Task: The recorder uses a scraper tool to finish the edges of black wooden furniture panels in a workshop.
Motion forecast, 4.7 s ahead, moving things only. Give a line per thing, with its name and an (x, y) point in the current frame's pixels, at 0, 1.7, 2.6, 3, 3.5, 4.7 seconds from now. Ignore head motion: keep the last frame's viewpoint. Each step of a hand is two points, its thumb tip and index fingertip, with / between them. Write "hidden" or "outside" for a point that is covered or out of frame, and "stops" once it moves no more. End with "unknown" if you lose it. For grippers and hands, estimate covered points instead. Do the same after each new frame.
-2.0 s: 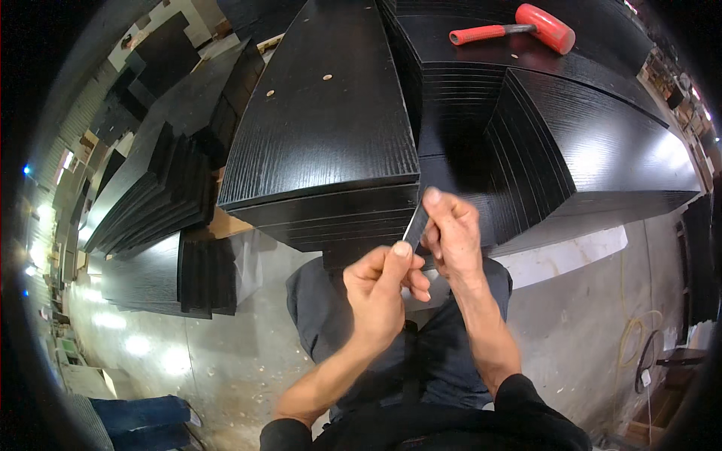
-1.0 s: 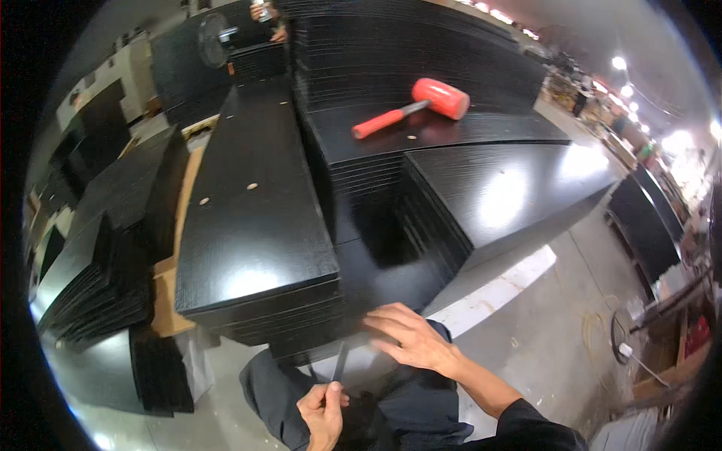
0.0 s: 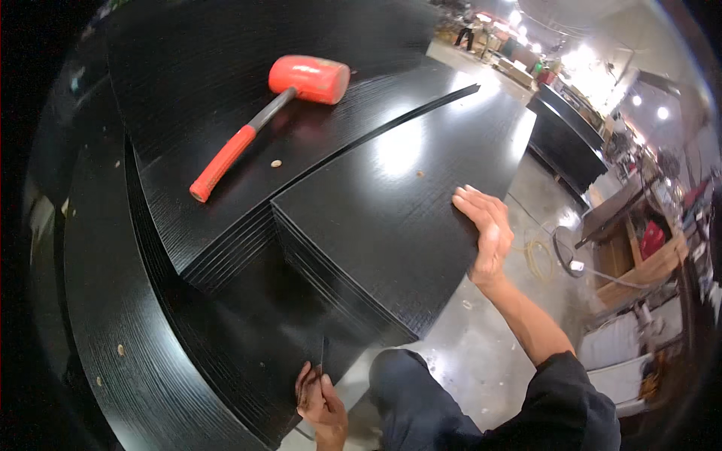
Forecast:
thin metal scraper blade: (323, 354) (417, 241) (417, 209) (407, 209) (417, 205) (420, 211)
left hand: (324, 377)/(322, 371) (447, 253)/(428, 246) (422, 205)/(414, 199) (419, 211)/(412, 202) (426, 210)/(415, 201) (427, 212)/(415, 207)
right hand: (490, 221)/(462, 201) (470, 258)/(455, 216) (465, 268)/(449, 224) (457, 278)/(442, 237) (469, 252)/(453, 219) (470, 252)/(456, 219)

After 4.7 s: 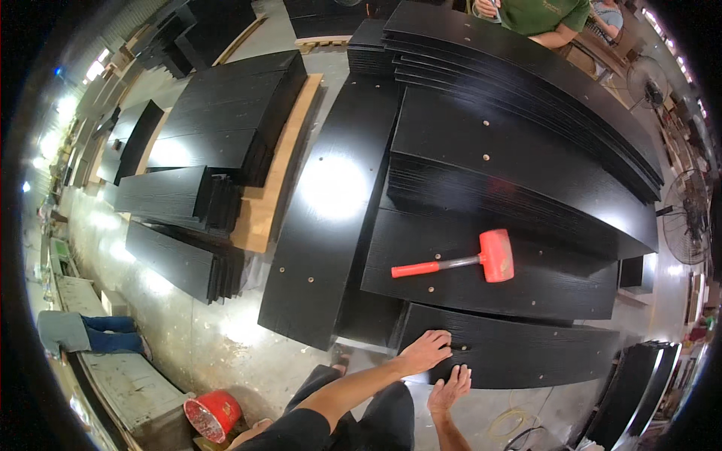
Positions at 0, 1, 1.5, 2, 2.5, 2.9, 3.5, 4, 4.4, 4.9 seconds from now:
thin metal scraper blade: (457, 348) (457, 345) (451, 372) stops
stack of black wooden panels: (513, 352) (513, 352) (513, 352) (513, 352) (481, 353) (474, 353) (471, 375) (471, 361) (454, 363) (446, 358)
left hand: (447, 357)/(448, 350) (441, 355)/(442, 346) (375, 355)/(376, 346) (396, 313)/(401, 306) (400, 305)/(402, 295) (397, 311)/(400, 304) (392, 344)/(392, 340) (386, 375)/(396, 371) (389, 382)/(398, 383) (382, 386)/(392, 379)
right hand: (442, 379)/(458, 366) (442, 384)/(458, 368) (415, 410)/(419, 402) unknown

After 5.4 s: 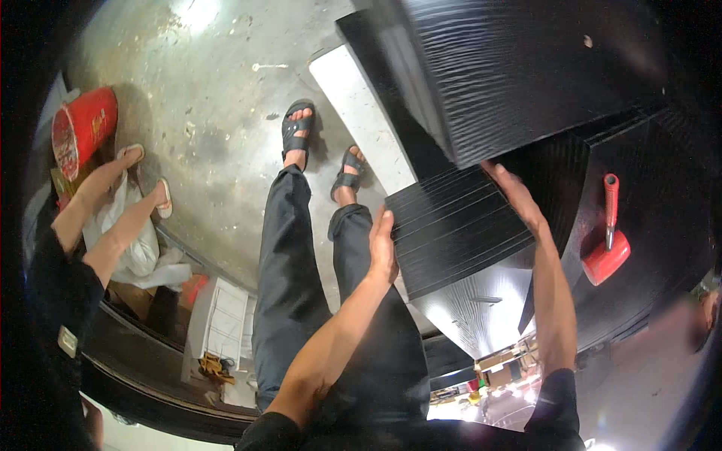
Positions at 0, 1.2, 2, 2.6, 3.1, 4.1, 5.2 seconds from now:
thin metal scraper blade: (486, 300) (486, 300) (486, 300) (486, 300) (468, 305) hidden (457, 164)
left hand: (391, 211)/(389, 207) (373, 266)/(377, 248) (424, 305)/(390, 280) (401, 306)/(369, 274) (370, 314)/(360, 285) (439, 328)/(470, 322) (449, 165)/(451, 160)
right hand: (497, 168)/(483, 168) (522, 199)/(495, 191) (510, 256)/(514, 234) (504, 298)/(521, 282) (479, 313)/(486, 309) (482, 325)/(482, 311) (516, 269)/(516, 256)

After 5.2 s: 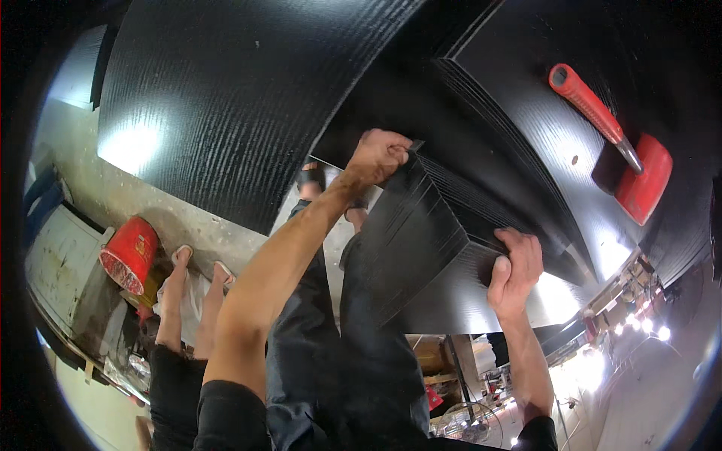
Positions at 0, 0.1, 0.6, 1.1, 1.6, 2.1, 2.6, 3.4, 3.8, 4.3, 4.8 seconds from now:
thin metal scraper blade: (414, 147) (412, 147) (408, 146) (407, 144) (405, 141) (404, 138) (404, 143) (405, 154) (412, 154) (422, 155) (432, 156)
left hand: (401, 155)/(404, 148) (400, 161)/(404, 152) (394, 163)/(402, 146) (402, 164)/(407, 146) (399, 153)/(405, 140) (404, 149)/(404, 142) (399, 145)/(402, 140) (402, 170)/(409, 158) (400, 159)/(410, 144) (398, 145)/(402, 139) (424, 171)/(429, 159)

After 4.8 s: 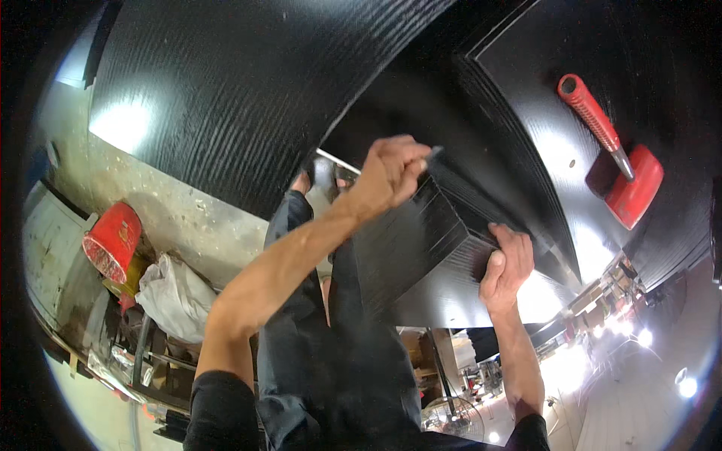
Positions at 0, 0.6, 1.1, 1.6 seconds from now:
thin metal scraper blade: (432, 152) (480, 219) (452, 184) (469, 205)
left hand: (423, 167)/(429, 155) (463, 221)/(464, 210) (443, 199)/(444, 191) (451, 210)/(450, 202)

